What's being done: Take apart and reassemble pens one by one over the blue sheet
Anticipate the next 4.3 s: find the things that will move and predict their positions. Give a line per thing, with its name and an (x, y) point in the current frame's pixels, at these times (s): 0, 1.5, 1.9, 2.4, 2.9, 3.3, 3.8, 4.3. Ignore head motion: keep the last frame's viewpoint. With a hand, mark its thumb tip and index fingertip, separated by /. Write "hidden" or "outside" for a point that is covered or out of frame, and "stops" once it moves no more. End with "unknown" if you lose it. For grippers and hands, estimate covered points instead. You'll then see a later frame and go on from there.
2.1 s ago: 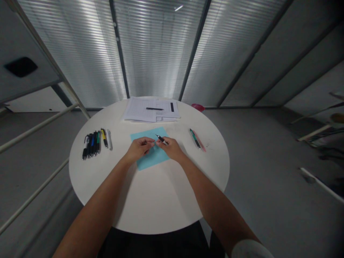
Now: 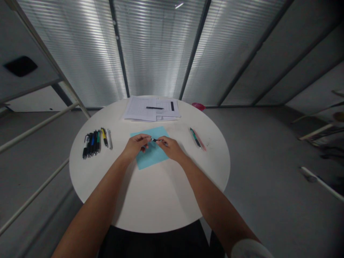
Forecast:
left hand: (151, 139)/(151, 138) (145, 144)/(146, 142) (146, 142)/(147, 141) (148, 140)/(147, 139) (149, 140)/(148, 140) (149, 141)/(149, 140) (151, 143)/(151, 143) (152, 145)/(152, 145)

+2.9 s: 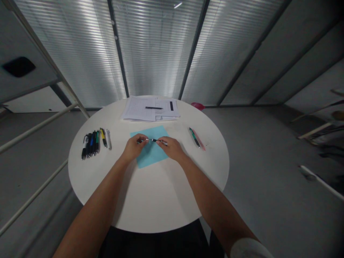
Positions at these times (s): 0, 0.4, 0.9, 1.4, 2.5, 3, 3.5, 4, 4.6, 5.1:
white pen with black grip: (158, 141) (158, 141) (159, 143) (158, 145) stops
left hand: (148, 140)/(147, 140) (148, 141)/(148, 140) (150, 143)/(150, 143) (152, 145)/(151, 145) stops
right hand: (157, 142)/(156, 142) (157, 142)/(156, 142) (156, 144)/(156, 143) (156, 145)/(155, 144) (158, 148)/(158, 144) (158, 145)/(157, 144) (158, 148)/(160, 148) (160, 153)/(159, 147) (160, 150)/(158, 145) (159, 148)/(159, 145)

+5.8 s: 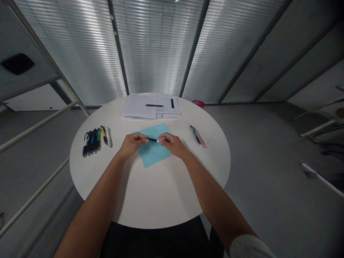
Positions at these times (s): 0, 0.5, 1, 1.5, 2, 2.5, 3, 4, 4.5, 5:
white pen with black grip: (157, 140) (157, 136) (157, 135) (157, 135) (162, 134) (170, 134) (171, 135) (179, 137) (175, 140) (179, 138)
right hand: (160, 141)/(159, 140) (163, 137)/(164, 134) (164, 134)/(165, 134) (166, 130)/(168, 139) (170, 126)/(164, 130) (174, 125)/(176, 122) (175, 125)/(179, 121) (179, 125)/(180, 124) (170, 128)/(174, 137) (174, 126)/(178, 135)

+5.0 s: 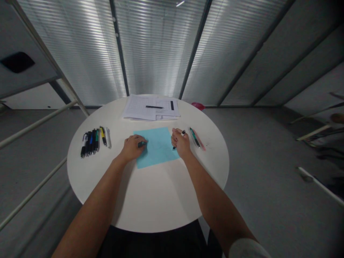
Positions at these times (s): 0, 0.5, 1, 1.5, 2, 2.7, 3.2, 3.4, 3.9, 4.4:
white pen with black grip: (179, 140) (182, 141) (179, 134) (185, 131) (188, 132) (189, 131) (190, 131) (190, 131) (190, 131) (193, 137)
right hand: (174, 129)/(178, 137) (193, 125)/(187, 136) (179, 130)/(179, 123) (182, 137)/(180, 131) (186, 139)/(182, 135) (187, 137)/(186, 134) (192, 138)/(189, 136) (193, 137)/(190, 135) (193, 138)/(190, 135) (178, 135)/(175, 131)

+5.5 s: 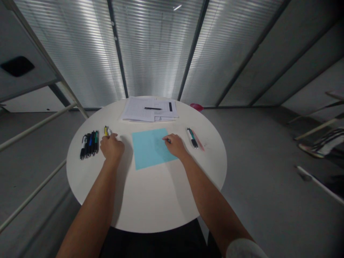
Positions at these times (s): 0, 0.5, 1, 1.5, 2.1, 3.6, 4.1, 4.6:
all-white pen: (110, 132) (116, 133) (148, 133) (154, 134) stops
left hand: (117, 142)/(116, 135) (117, 142)/(115, 135) (142, 136)/(140, 134) stops
right hand: (167, 141)/(163, 140) (167, 141)/(163, 140) (170, 131)/(165, 131) (168, 132)/(165, 132) (169, 131)/(166, 133) (166, 135)/(166, 133) stops

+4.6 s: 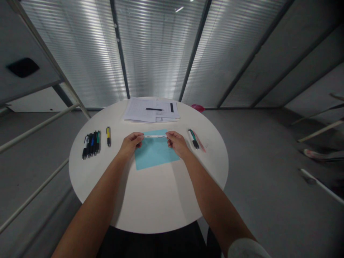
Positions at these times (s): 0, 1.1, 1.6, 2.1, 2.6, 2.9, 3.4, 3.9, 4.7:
all-white pen: (155, 136) (155, 137) (156, 138) (155, 136) (156, 136) (155, 137) (155, 137) (155, 137) (148, 133)
right hand: (167, 135)/(167, 134) (166, 135)/(164, 136) (166, 135)/(165, 137) (164, 139)/(168, 141) (164, 139)/(166, 133) (165, 137)/(164, 136) (165, 140)/(166, 131) (166, 134)/(164, 135) (173, 129)/(173, 129)

